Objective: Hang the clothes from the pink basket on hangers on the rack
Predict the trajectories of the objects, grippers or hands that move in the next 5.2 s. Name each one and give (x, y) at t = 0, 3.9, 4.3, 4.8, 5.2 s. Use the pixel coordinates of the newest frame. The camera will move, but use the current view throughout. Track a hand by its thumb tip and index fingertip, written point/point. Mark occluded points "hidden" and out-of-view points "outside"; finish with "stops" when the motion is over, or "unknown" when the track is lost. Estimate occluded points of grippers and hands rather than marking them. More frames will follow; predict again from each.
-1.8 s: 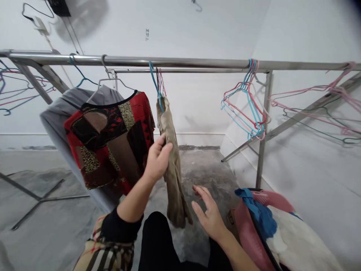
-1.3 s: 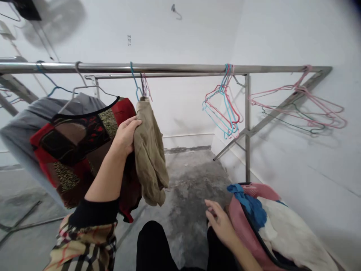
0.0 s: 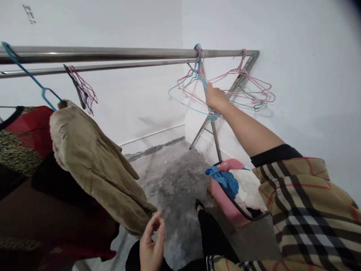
white knit short-sleeved top: (249, 188) (244, 151) (190, 140) (177, 199) (181, 204)
left hand: (164, 224)/(159, 214) (204, 212)/(202, 197) (187, 193)/(182, 181) (159, 171)/(163, 168) (169, 183)/(170, 164)
right hand: (208, 97)/(208, 87) (266, 102)/(255, 105) (223, 100)/(209, 113) (190, 148)/(189, 142) (171, 177)/(172, 178)

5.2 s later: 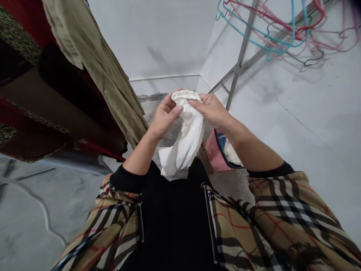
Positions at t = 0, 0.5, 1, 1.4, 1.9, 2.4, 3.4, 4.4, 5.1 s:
white knit short-sleeved top: (185, 135) (207, 114) (225, 103) (182, 148) (187, 147) (198, 138) (172, 151) (173, 150) (180, 156)
turquoise hanger: hidden hidden hidden hidden hidden hidden outside outside (191, 130)
left hand: (183, 108)/(184, 94) (190, 152)/(189, 148) (187, 152)/(189, 151) (185, 134)/(187, 139) (178, 138)/(183, 133) (177, 138)/(177, 137) (173, 132)/(172, 131) (175, 133)/(174, 132) (183, 137)/(182, 136)
right hand: (186, 102)/(184, 108) (212, 83)/(207, 82) (258, 50)/(252, 43) (192, 123)/(198, 102) (190, 132)/(188, 131) (215, 128)/(214, 126) (288, 35)/(298, 20) outside/(278, 9) (198, 135)/(199, 134)

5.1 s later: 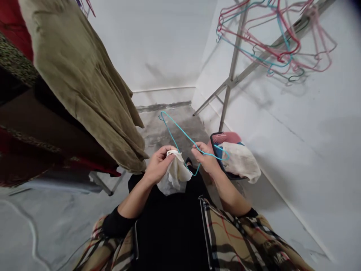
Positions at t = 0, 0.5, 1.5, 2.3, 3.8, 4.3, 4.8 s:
white knit short-sleeved top: (174, 173) (175, 172) (173, 171) hidden (177, 176) (179, 162) (178, 164)
turquoise hanger: (185, 145) (179, 149) (194, 150) (183, 164) (195, 163) (176, 154) (170, 155)
right hand: (192, 149)/(193, 148) (182, 155)/(183, 156) (202, 154)/(200, 157) (185, 163)/(185, 171) (177, 161)/(174, 160) unknown

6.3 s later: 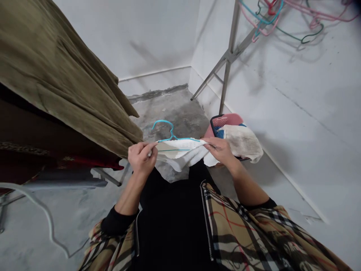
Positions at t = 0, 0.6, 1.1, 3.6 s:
white knit short-sleeved top: (178, 157) (184, 150) (177, 111) (149, 103)
turquoise hanger: (173, 144) (197, 128) (172, 15) hidden
cream lace top: (243, 142) (243, 142) hidden (244, 134)
left hand: (155, 146)/(157, 143) (133, 141)/(131, 136) (148, 145)/(146, 138) (184, 141)/(180, 142)
right hand: (204, 144)/(198, 141) (224, 136)/(219, 133) (225, 67)/(218, 55) (242, 126)/(241, 125)

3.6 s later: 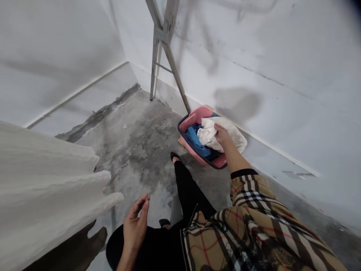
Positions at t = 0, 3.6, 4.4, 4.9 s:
cream lace top: (220, 135) hidden outside outside
left hand: (148, 201)/(147, 196) outside outside outside

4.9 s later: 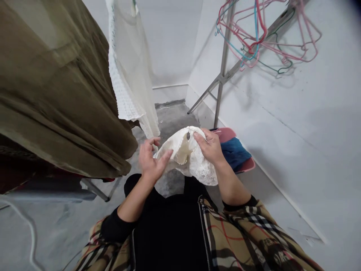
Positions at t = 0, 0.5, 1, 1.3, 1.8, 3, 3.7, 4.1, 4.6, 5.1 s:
cream lace top: (187, 157) (185, 162) (181, 170) (172, 176) (168, 173) (164, 163) (172, 163) (178, 171) (175, 181) (173, 170)
coral-red hanger: (248, 32) (248, 32) (248, 32) outside outside (204, 150) (182, 153) (182, 154) (194, 156) (167, 157)
left hand: (171, 149)/(161, 140) (147, 135)/(144, 130) (171, 150)/(166, 154) (172, 152)/(166, 155) (170, 151)/(164, 154) (158, 141)/(156, 141) (167, 143)/(165, 142) (177, 152)/(179, 149) (185, 157)/(188, 151) (166, 154)/(166, 150)
right hand: (194, 134)/(190, 135) (194, 136)/(191, 133) (238, 76)/(236, 74) (261, 30)/(262, 24) (265, 15)/(256, 21) (248, 163)/(240, 163) (212, 163)/(209, 166) (210, 150)/(211, 147) (176, 157)/(181, 154) (200, 155)/(200, 151)

